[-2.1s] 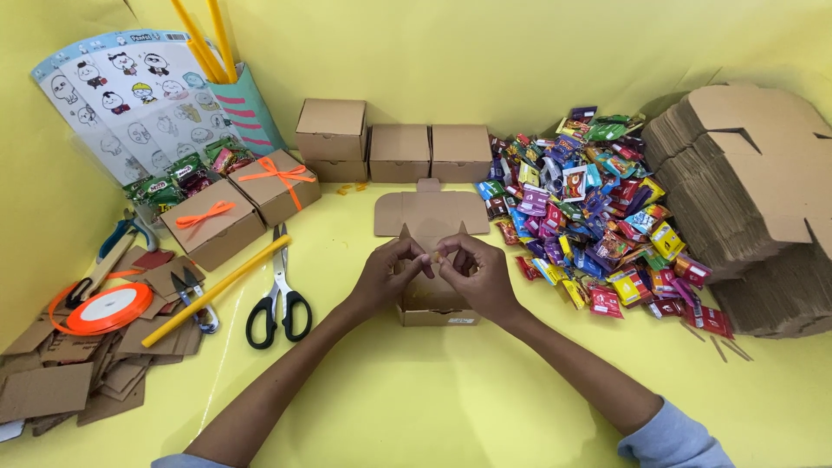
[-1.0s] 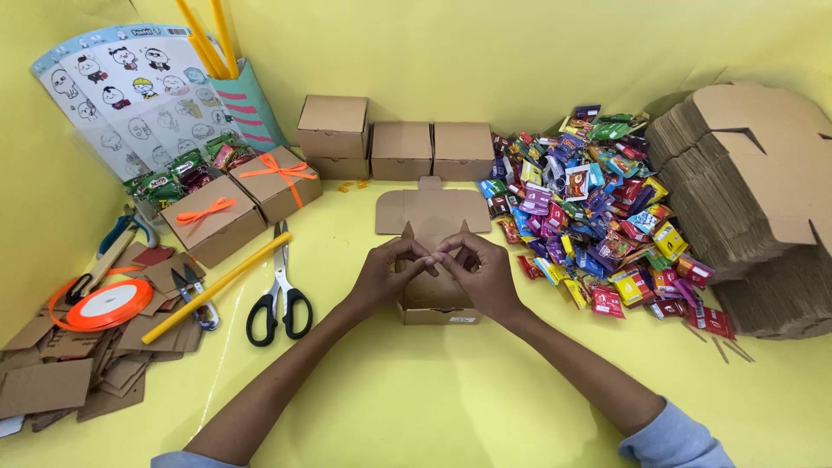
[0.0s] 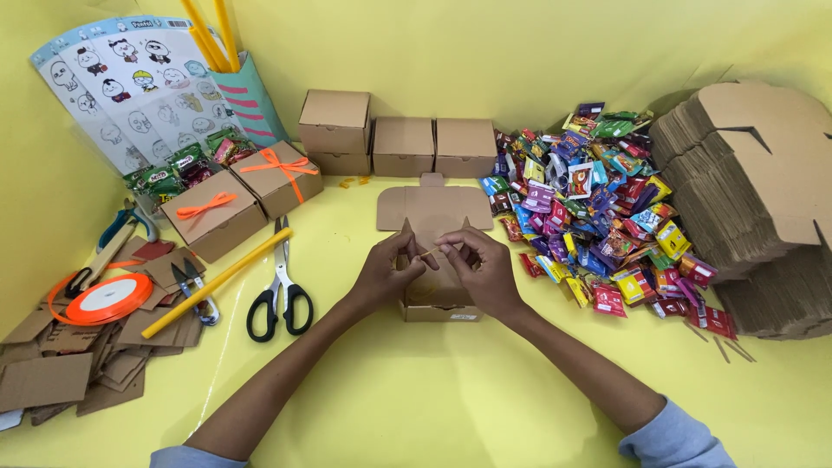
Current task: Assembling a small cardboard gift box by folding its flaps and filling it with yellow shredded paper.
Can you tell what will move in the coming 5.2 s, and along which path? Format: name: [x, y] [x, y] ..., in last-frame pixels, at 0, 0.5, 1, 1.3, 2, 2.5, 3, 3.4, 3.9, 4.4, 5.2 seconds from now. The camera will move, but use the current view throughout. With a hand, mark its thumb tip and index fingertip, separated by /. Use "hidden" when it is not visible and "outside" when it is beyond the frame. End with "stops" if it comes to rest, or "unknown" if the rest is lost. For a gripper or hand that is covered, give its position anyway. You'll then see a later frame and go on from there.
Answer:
left hand: [422, 263]/[413, 269] [419, 264]/[412, 269] [419, 266]/[409, 270] [418, 265]/[408, 270] [438, 267]/[436, 223] [432, 250]/[431, 270] [427, 257]/[416, 275] [428, 258]/[415, 275] [433, 263]/[436, 243] [424, 252]/[427, 248] [419, 245]/[420, 254]
right hand: [443, 246]/[438, 243] [442, 252]/[439, 241] [446, 247]/[445, 246] [449, 245]/[446, 245] [439, 250]/[434, 246] [445, 250]/[437, 244] [443, 252]/[445, 247] [442, 248]/[438, 248] [444, 250]/[440, 242] [445, 246]/[441, 244] [457, 235]/[458, 240]

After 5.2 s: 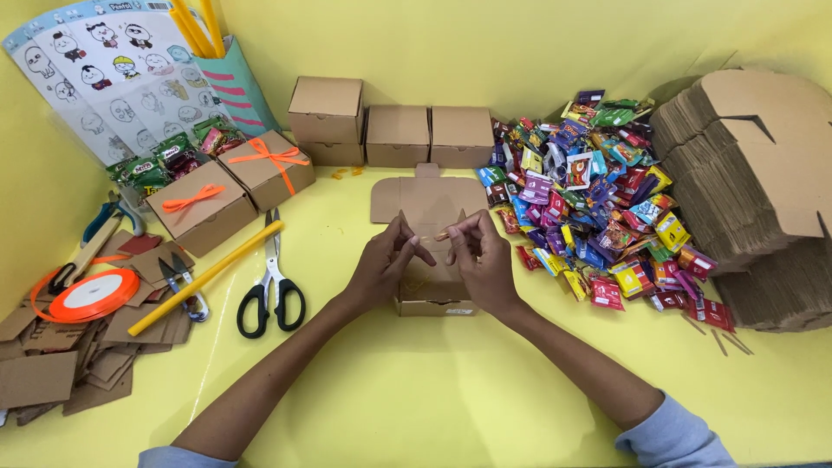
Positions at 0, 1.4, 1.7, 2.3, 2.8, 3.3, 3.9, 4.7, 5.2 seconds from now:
yellow shredded paper bundle: [432, 239] [433, 243] [433, 245] [435, 241] [447, 225] [438, 188] [447, 169] [425, 253] [419, 279]
left hand: [414, 238]/[416, 247] [416, 260]/[401, 265] [426, 257]/[410, 257] [426, 248]/[426, 244] [416, 235]/[412, 233] [366, 198]/[362, 201] [343, 185]/[340, 190] [424, 248]/[421, 238] [413, 258]/[417, 249]
right hand: [454, 228]/[454, 233] [449, 236]/[442, 230] [443, 238]/[438, 232] [445, 231]/[445, 228] [485, 198]/[485, 194] [523, 169]/[522, 167] [574, 138]/[576, 135] [470, 218]/[453, 227] [448, 258]/[434, 259]

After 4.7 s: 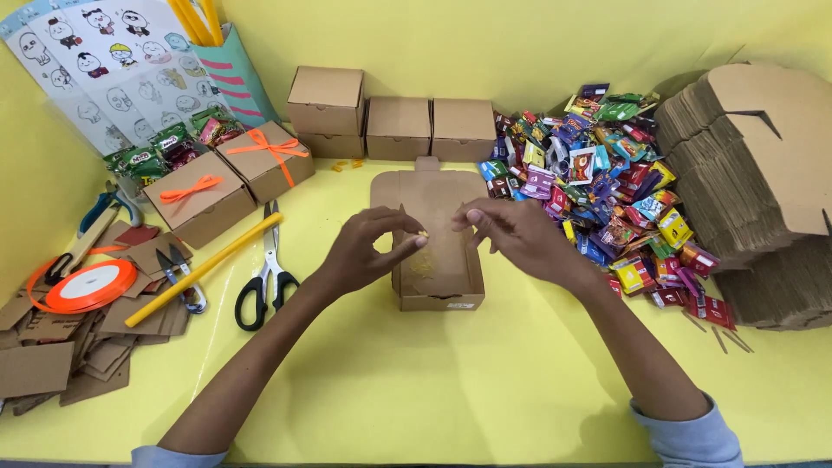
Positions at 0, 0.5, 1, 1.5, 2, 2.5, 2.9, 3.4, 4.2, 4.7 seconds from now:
yellow shredded paper bundle: [426, 247] [420, 274] [421, 281] stops
yellow shredded paper bundle: [338, 165] [338, 165] [338, 165] [332, 165] [327, 166] [424, 232] [425, 238] stops
left hand: [425, 242]/[423, 232] [414, 252]/[419, 243] [340, 203]/[349, 183] [335, 181]/[341, 171] [346, 174]/[338, 165] [431, 230]/[425, 224] [431, 236]/[429, 231] stops
right hand: [473, 212]/[455, 221] [450, 253]/[435, 253] [443, 241]/[424, 239] [484, 209]/[462, 216] [487, 211]/[466, 224] [444, 237]/[433, 221] [441, 239]/[436, 234] stops

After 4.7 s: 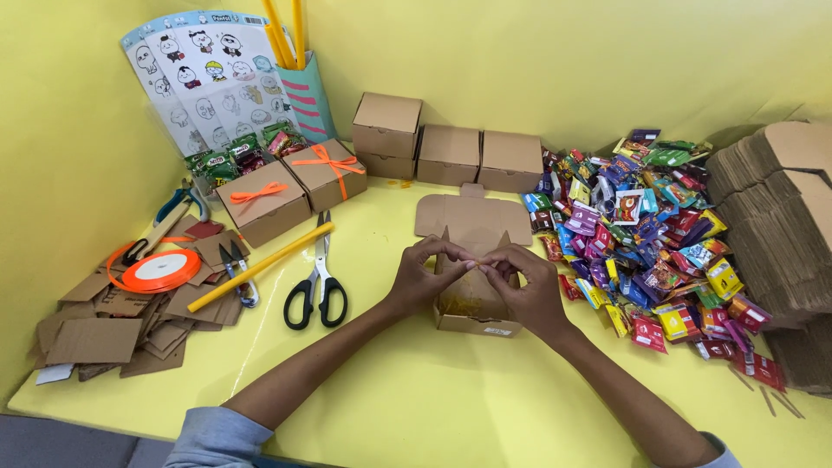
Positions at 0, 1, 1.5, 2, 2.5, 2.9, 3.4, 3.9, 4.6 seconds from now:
yellow shredded paper bundle: [476, 264] [476, 265] [476, 263] [482, 261] [488, 249] [483, 260] [476, 258] [480, 269] [471, 262]
left hand: [473, 265]/[470, 258] [472, 267]/[470, 260] [471, 261]/[460, 262] [473, 264]/[469, 262] [459, 244]/[469, 235] [468, 259]/[462, 255] [470, 265]/[462, 260] [476, 267]/[470, 263] [464, 250]/[457, 255]
right hand: [484, 268]/[481, 263] [484, 268]/[478, 265] [488, 264]/[483, 263] [505, 252]/[500, 255] [524, 247]/[515, 248] [497, 257]/[495, 258] [481, 265]/[478, 254] [481, 274]/[486, 272] [481, 269]/[477, 263]

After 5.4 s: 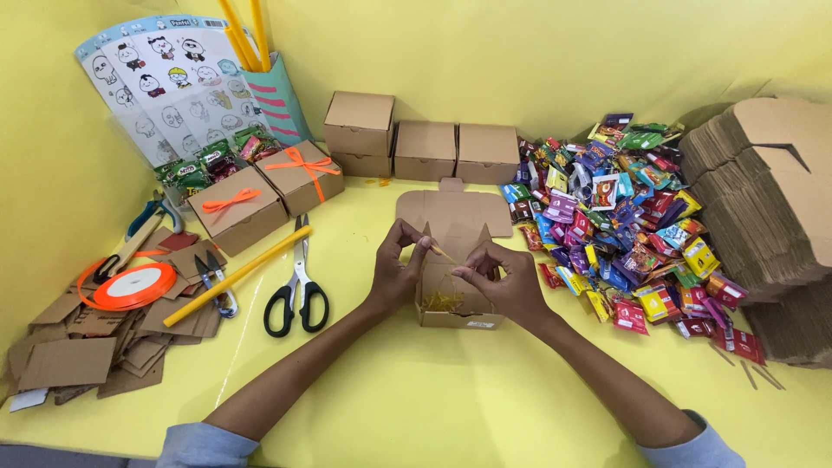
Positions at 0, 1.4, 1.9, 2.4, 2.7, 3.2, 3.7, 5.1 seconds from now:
yellow shredded paper bundle: [445, 255] [437, 249] [461, 271] [451, 261] [449, 255] [445, 249] [445, 254] [452, 258]
left hand: [427, 238]/[423, 245] [411, 231]/[408, 234] [461, 275]/[457, 265] [448, 256]/[444, 255] [434, 246]/[433, 250] [422, 235]/[423, 241] [414, 230]/[413, 235] [444, 249]/[449, 262]
right hand: [457, 268]/[464, 266] [465, 257]/[457, 257] [462, 266]/[470, 265] [467, 259]/[456, 257] [462, 265]/[465, 265] [474, 254]/[460, 249] [465, 261]/[462, 257] [465, 262]/[452, 253]

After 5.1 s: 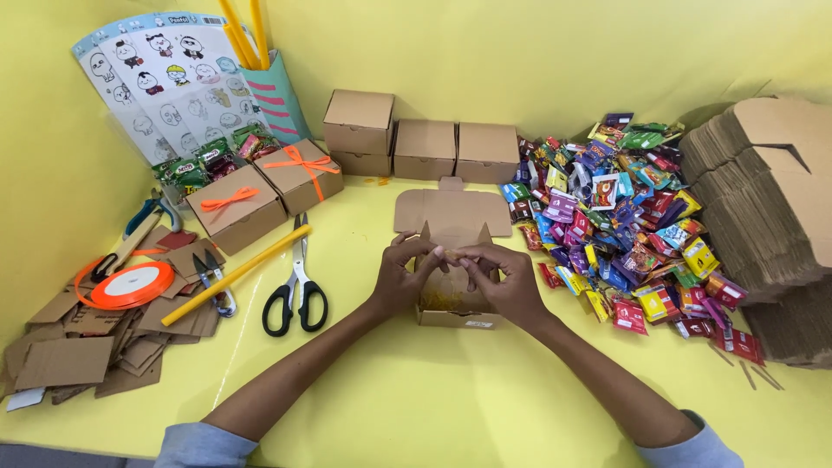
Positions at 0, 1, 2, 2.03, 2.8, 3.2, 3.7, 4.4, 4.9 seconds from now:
left hand: [444, 248]/[449, 261] [436, 247]/[427, 261] [439, 250]/[432, 275] [438, 249]/[431, 275] [426, 248]/[419, 266] [442, 259]/[450, 246] [454, 263]/[451, 267] [437, 249]/[430, 261] [421, 237]/[420, 233]
right hand: [465, 262]/[452, 252] [460, 264]/[466, 257] [464, 260]/[455, 253] [464, 260]/[456, 254] [466, 265]/[459, 261] [465, 261]/[469, 252] [460, 267]/[457, 261] [465, 261]/[465, 255] [463, 261]/[470, 258]

